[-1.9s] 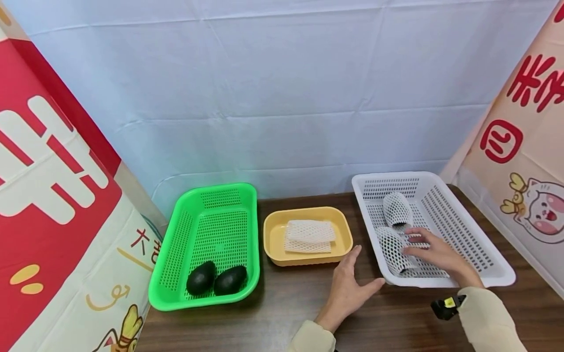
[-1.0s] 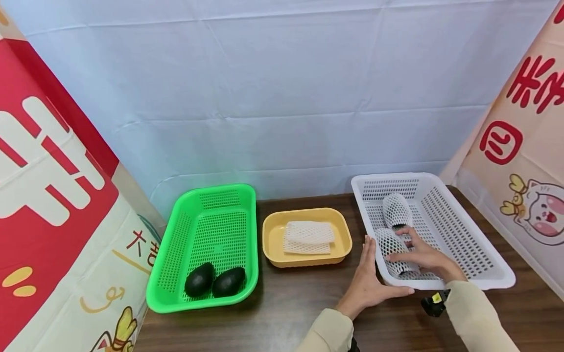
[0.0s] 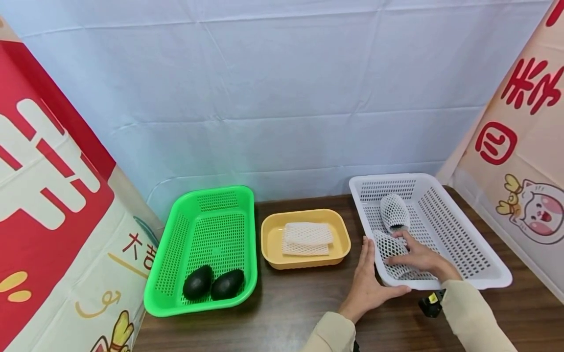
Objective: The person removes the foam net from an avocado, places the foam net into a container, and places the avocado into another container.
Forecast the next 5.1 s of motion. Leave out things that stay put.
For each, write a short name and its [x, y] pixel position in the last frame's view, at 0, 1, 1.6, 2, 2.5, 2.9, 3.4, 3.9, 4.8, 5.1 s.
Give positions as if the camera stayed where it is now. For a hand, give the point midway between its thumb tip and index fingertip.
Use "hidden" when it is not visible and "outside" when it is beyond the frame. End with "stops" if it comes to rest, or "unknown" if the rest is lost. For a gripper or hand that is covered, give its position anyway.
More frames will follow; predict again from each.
dark green avocado: [391, 252] [394, 245] [402, 240] [408, 237] [407, 236] [399, 242] [382, 259] [375, 269] [358, 264] [354, 264]
white foam net: [391, 253] [394, 247] [403, 243] [409, 240] [409, 239] [400, 245] [383, 262] [376, 272] [361, 265] [357, 264]
right hand: [395, 248] [400, 240] [410, 234] [417, 230] [416, 229] [405, 237] [389, 253] [382, 264] [379, 259] [380, 260]

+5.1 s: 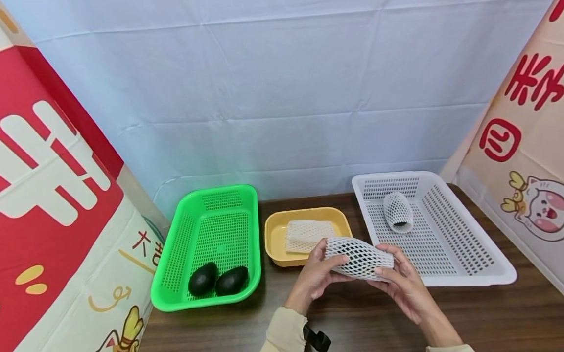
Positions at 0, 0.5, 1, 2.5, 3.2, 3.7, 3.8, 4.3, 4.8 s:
dark green avocado: [356, 259] [348, 260] [336, 259] [312, 287] [310, 303] [308, 313] stops
white foam net: [359, 259] [351, 261] [338, 260] [315, 288] [312, 304] [311, 313] stops
left hand: [351, 248] [343, 251] [332, 254] [310, 282] [308, 298] [307, 307] [307, 308] [307, 310] [303, 307]
right hand: [383, 257] [376, 259] [364, 258] [339, 284] [334, 300] [332, 307] stops

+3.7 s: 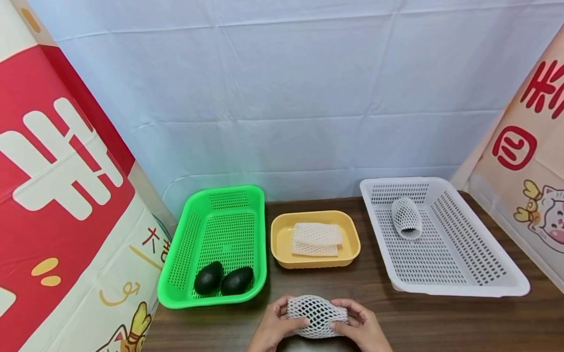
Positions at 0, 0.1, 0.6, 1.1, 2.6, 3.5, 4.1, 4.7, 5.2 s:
dark green avocado: [313, 316] [313, 316] [313, 320] [313, 320] [314, 323] [310, 319] [310, 317] [295, 308] [275, 287]
white foam net: [316, 317] [315, 317] [316, 320] [316, 320] [318, 323] [332, 322] [334, 321] [347, 306] [340, 289]
left hand: [312, 310] [312, 311] [312, 313] [307, 310] [307, 319] [308, 313] [311, 312] [296, 304] [274, 284]
right hand: [337, 311] [337, 312] [337, 315] [337, 315] [339, 316] [353, 309] [362, 315] [373, 306] [370, 289]

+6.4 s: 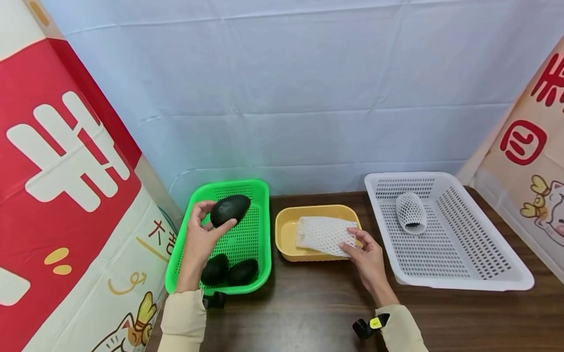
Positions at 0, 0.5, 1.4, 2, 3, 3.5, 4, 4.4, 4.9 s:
dark green avocado: [230, 210] [226, 196] [234, 205] [245, 219] [246, 229] stops
white foam net: [330, 236] [328, 226] [320, 222] [320, 219] [316, 232] stops
left hand: [232, 212] [228, 196] [242, 205] [251, 219] [253, 228] [254, 226] [252, 224] [244, 214] [245, 198]
right hand: [353, 237] [348, 224] [333, 221] [330, 217] [324, 235] stops

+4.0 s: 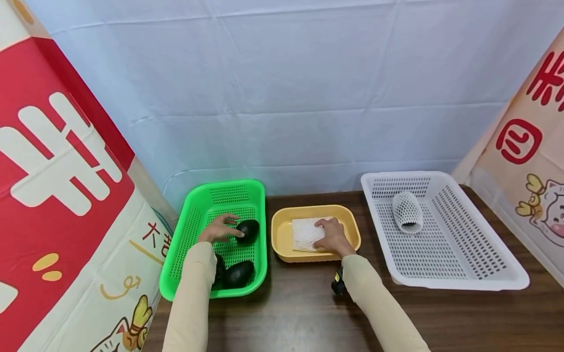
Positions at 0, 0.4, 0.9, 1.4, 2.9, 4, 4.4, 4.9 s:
left hand: [248, 225] [240, 216] [240, 199] [249, 198] [293, 206] [336, 224] [355, 236] [377, 251]
right hand: [320, 235] [320, 235] [322, 234] [321, 226] [359, 201] [408, 184] [418, 182] [424, 181]

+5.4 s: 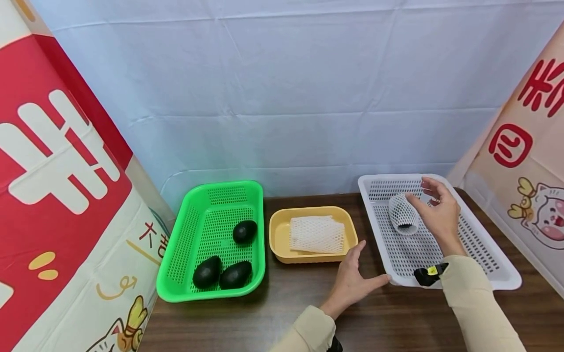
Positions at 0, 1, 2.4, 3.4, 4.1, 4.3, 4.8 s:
left hand: [384, 256] [396, 261] [398, 260] stops
right hand: [422, 185] [423, 193] [418, 206] [412, 213] stops

